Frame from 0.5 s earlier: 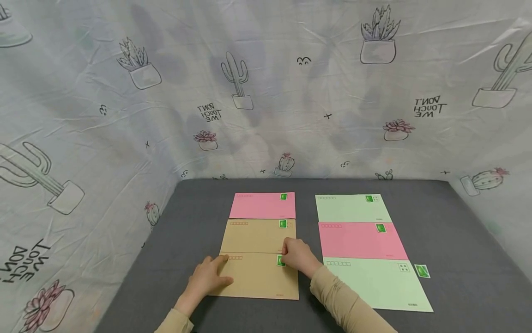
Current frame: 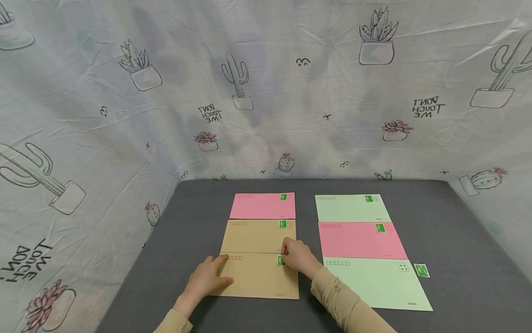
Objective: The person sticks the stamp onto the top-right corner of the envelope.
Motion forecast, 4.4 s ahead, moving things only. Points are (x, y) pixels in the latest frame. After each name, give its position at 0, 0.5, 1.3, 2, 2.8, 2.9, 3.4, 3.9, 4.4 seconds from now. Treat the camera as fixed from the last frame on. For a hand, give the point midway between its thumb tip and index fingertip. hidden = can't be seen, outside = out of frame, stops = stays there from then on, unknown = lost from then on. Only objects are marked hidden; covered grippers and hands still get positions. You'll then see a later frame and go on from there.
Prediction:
green postage stamp: (421, 270) (421, 270) (421, 270) hidden hidden hidden (426, 265) (401, 263) (397, 265)
left hand: (227, 271) (235, 261) (291, 247) (345, 262) (338, 283) stops
right hand: (281, 260) (283, 258) (317, 247) (388, 247) unknown

